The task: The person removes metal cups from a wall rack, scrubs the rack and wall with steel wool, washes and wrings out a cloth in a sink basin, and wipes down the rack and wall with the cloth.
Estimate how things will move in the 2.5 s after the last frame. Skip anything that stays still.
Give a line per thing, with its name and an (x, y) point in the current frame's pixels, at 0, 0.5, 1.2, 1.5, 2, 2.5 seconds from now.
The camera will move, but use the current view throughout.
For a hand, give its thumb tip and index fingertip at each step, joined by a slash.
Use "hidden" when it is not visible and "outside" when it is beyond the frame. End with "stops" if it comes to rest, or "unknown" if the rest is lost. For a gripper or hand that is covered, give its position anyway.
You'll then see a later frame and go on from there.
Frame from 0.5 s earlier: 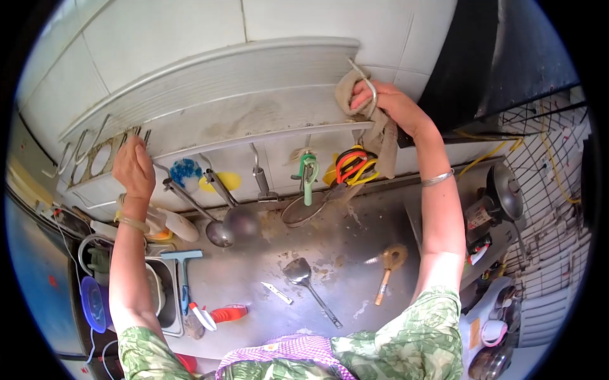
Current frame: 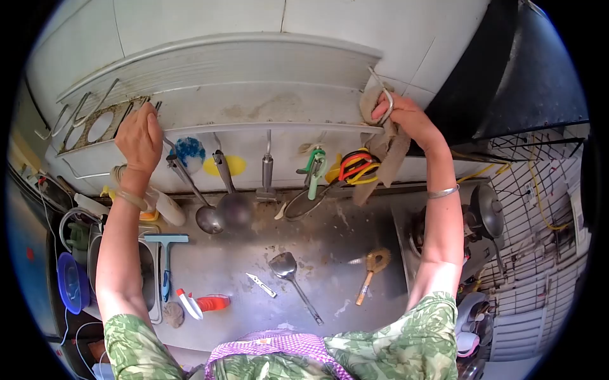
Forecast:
beige cleaning cloth: (383, 131) (386, 146) (337, 156) (334, 139) (274, 142) (175, 133)
left hand: (152, 111)/(153, 117) (152, 112)/(153, 116) (151, 116)/(148, 119) (151, 117)/(147, 121) (142, 120)/(138, 123) (129, 259)/(125, 259)
right hand: (389, 115)/(378, 116) (395, 116)/(381, 114) (332, 79)/(340, 77) (319, 88)/(338, 87) (243, 103)/(239, 89) (142, 94)/(142, 86)

